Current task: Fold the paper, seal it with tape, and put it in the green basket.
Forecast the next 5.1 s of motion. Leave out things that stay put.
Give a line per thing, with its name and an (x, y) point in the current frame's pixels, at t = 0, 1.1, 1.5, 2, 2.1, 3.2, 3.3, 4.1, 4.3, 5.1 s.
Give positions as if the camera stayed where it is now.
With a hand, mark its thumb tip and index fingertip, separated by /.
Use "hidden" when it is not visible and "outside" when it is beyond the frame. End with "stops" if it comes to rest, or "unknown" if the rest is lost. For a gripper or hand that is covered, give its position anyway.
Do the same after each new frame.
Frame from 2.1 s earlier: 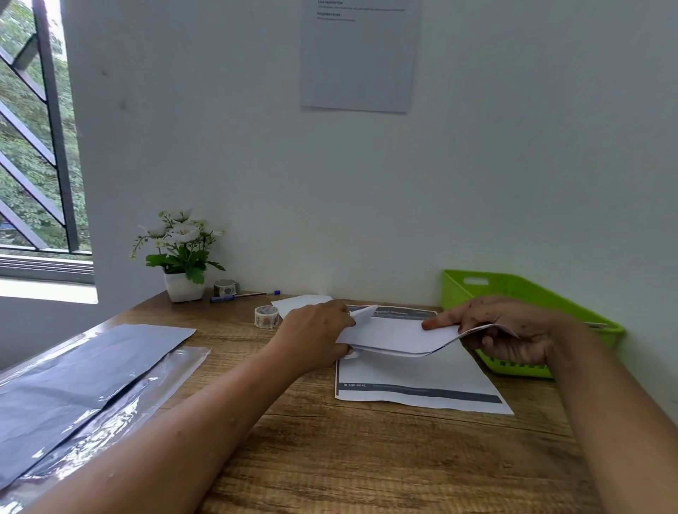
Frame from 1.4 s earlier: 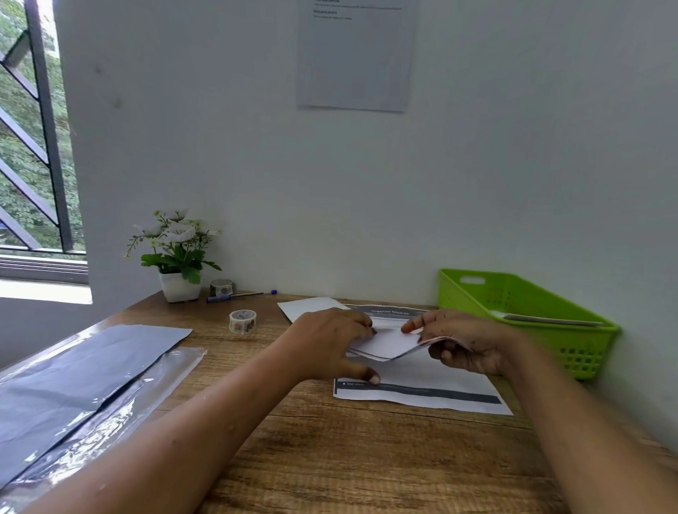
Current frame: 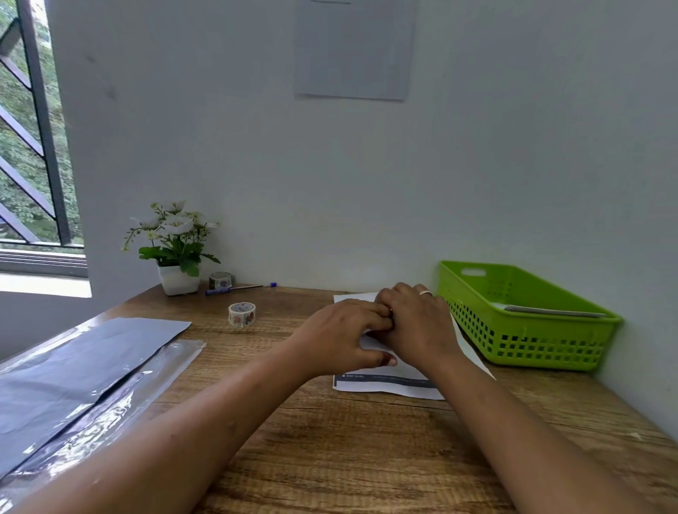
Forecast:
white envelope with handwriting: (362, 300) (365, 318) (361, 303) (355, 300) (357, 303) (368, 307) (368, 307) (352, 301) (353, 317) (356, 347)
left hand: (400, 355)/(396, 329) (352, 330)/(348, 336) (358, 312)/(352, 304) (346, 306)/(352, 309) (348, 303)/(356, 299) (365, 305)/(374, 291) (358, 295)/(366, 291) (274, 270)/(282, 272) (282, 285)/(287, 286) (263, 300)/(263, 288)
right hand: (367, 318)/(376, 305) (371, 354)/(370, 338) (370, 309)/(365, 311) (374, 306)/(368, 309) (382, 304)/(372, 308) (372, 297)/(393, 303) (366, 298)/(391, 305) (411, 298)/(425, 279) (414, 317)/(420, 300) (413, 325)/(417, 314)

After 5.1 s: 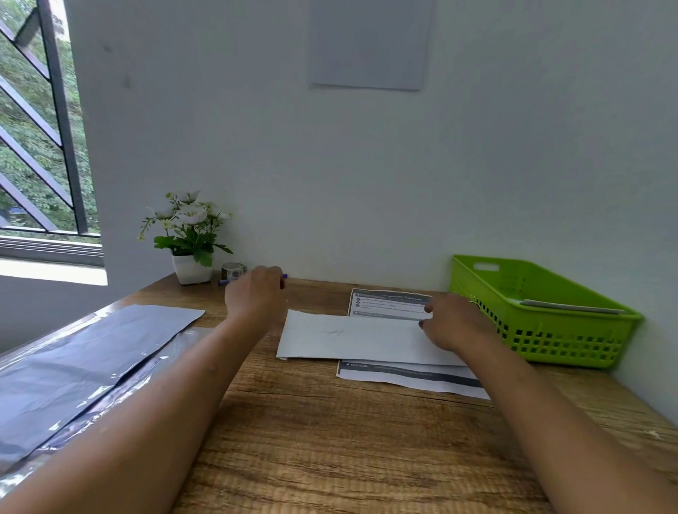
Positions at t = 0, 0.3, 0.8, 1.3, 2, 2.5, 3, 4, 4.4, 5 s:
patterned tape roll: hidden (258, 302) (338, 293) (377, 292) (373, 281) (371, 291) (374, 298) (361, 294) (356, 297) (309, 297)
small piece of patterned tape: hidden hidden hidden hidden hidden hidden (385, 284) (395, 276) (389, 280) (373, 296)
left hand: (275, 291)/(275, 279) (257, 303)/(249, 297) (341, 307)/(338, 298) (373, 315)/(378, 301) (366, 294)/(372, 289) (369, 297)/(377, 296) (371, 302)/(378, 300) (362, 292)/(355, 301) (352, 297)/(350, 301) (276, 296)/(274, 280)
right hand: (424, 318)/(429, 307) (426, 316)/(428, 307) (377, 304)/(377, 288) (367, 306)/(370, 275) (378, 286)/(377, 268) (382, 280)/(385, 283) (394, 272)/(394, 279) (409, 268)/(401, 271) (396, 275)/(392, 278) (377, 304)/(373, 279)

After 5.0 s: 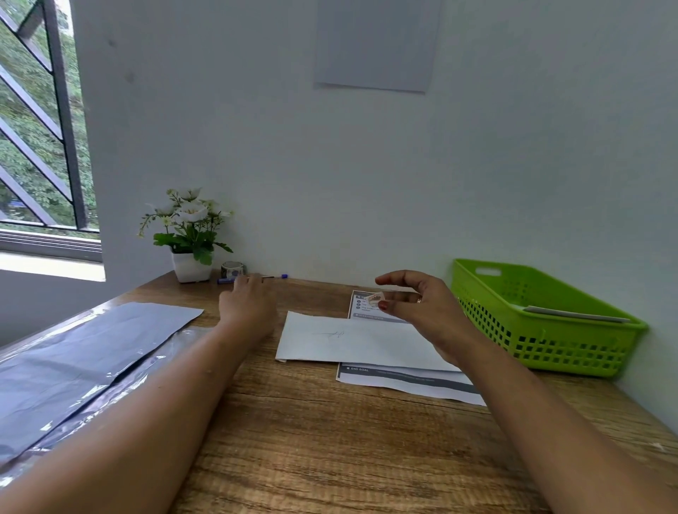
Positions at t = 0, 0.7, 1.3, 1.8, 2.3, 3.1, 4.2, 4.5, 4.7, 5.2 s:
patterned tape roll: (309, 299) (259, 298) stops
small piece of patterned tape: (375, 299) (373, 299) (370, 288) (378, 287) (379, 288) (380, 293) (426, 325) (432, 333) stops
left hand: (276, 297)/(275, 281) (370, 282)/(377, 299) (366, 290)/(375, 288) (372, 294)/(379, 287) (379, 296)/(377, 289) (371, 294)/(378, 293) (409, 328)/(415, 311) (416, 336)/(419, 321) (418, 337)/(424, 320) (413, 334)/(421, 323)
right hand: (379, 307)/(376, 282) (382, 306)/(385, 282) (379, 280)/(388, 275) (394, 284)/(394, 274) (395, 281)/(396, 271) (391, 291)/(383, 283) (437, 331)/(431, 324) (440, 337)/(433, 331) (438, 333)/(425, 327) (440, 330)/(424, 326)

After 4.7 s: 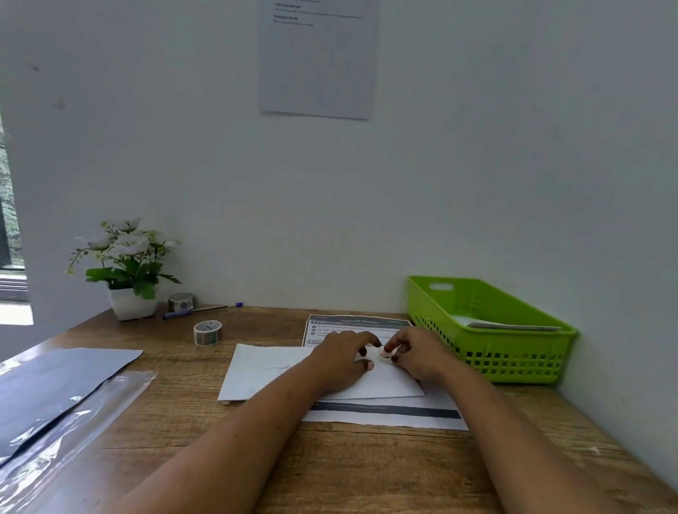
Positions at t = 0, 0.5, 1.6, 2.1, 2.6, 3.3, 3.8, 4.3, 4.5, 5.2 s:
white envelope with handwriting: (316, 372) (316, 372) (316, 372) (316, 372) (316, 372) (316, 372) (325, 375) (362, 280) (439, 255) (459, 300)
small piece of patterned tape: (386, 356) (384, 355) (387, 357) (388, 357) (386, 356) (383, 354) (367, 343) (345, 242) (395, 225) hidden
left hand: (374, 360)/(380, 342) (369, 357)/(378, 344) (366, 361)/(383, 361) (362, 361)/(381, 359) (367, 357)/(375, 360) (371, 361)/(371, 355) (299, 351)/(294, 339) (337, 271)/(337, 277) (414, 266)/(389, 253) (397, 344)/(380, 322)
right hand: (394, 353)/(382, 348) (396, 350)/(381, 347) (398, 353)/(384, 347) (402, 356)/(386, 350) (406, 368)/(394, 362) (408, 364)/(400, 349) (417, 356)/(410, 352) (384, 294)/(381, 285) (482, 279)/(471, 272) (471, 282)/(478, 285)

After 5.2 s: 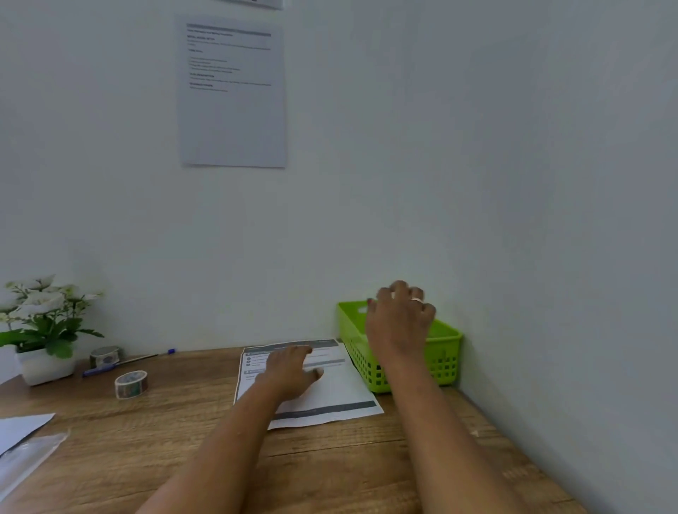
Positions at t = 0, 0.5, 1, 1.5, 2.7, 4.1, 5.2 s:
white envelope with handwriting: (369, 318) (385, 338) stops
printed sheet with dark bands: (309, 382) (244, 413) (248, 411) (260, 405) (263, 437) (274, 382) (291, 384)
plain white envelope: (16, 428) (16, 428) (16, 428) (16, 428) (16, 428) (16, 428) outside
left hand: (322, 368)/(309, 349) (229, 403)/(232, 381) (217, 383)/(208, 336) (229, 362)/(226, 349) (239, 426)/(229, 393) (262, 391)/(250, 392) outside
right hand: (374, 303)/(383, 305) (286, 382)/(300, 362) (306, 369)/(320, 334) (309, 364)/(311, 352) (293, 421)/(316, 405) (277, 383)/(286, 379) outside

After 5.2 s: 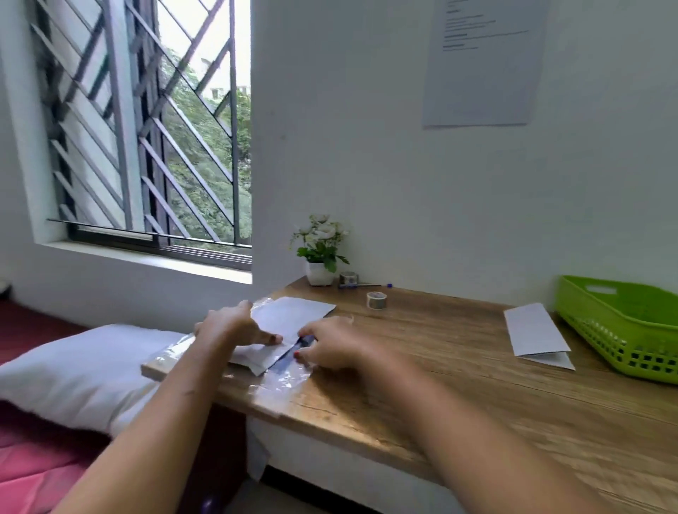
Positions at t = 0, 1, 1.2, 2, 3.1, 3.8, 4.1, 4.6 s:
printed sheet with dark bands: (537, 334) (537, 334) (537, 334) (521, 333) (513, 311) (515, 322) (522, 337) (529, 323)
plain white envelope: (273, 329) (492, 256) (457, 276) (451, 318) (447, 296) (445, 302) (475, 324) (475, 320)
left hand: (289, 340)/(245, 313) (426, 284)/(434, 245) (439, 307)/(453, 288) (454, 329)/(455, 324) (456, 314)/(481, 300) (407, 313)/(400, 303) (437, 335)/(425, 319) (455, 347)/(453, 331)
right hand: (298, 350)/(297, 331) (497, 259)/(476, 241) (462, 302)/(449, 299) (520, 319)/(509, 316) (524, 318)/(525, 310) (504, 350)/(524, 322) (509, 351)/(538, 319) (534, 323)/(537, 319)

